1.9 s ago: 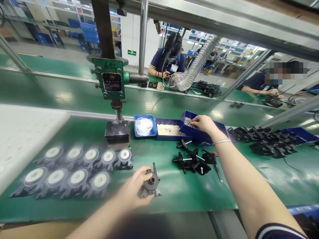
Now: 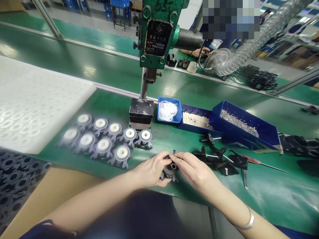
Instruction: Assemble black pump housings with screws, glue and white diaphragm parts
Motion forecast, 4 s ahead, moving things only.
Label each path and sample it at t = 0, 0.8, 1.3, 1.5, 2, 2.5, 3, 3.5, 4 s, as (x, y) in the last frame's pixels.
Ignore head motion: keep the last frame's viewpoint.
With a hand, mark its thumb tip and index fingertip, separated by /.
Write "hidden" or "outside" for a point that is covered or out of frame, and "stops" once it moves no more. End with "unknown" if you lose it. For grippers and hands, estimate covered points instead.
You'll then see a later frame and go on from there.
left hand: (168, 179)/(172, 160) (166, 178)/(172, 161) (165, 175)/(173, 160) (164, 174)/(173, 160) (165, 173)/(174, 161) (165, 174)/(173, 161) (166, 180)/(173, 160) stops
right hand: (180, 165)/(172, 158) (231, 119)/(233, 116) (226, 120)/(227, 117) (228, 120)/(225, 117) (224, 114)/(230, 120) (237, 111)/(236, 115) (239, 113)/(236, 116) (242, 111)/(238, 114) (243, 107)/(243, 110)

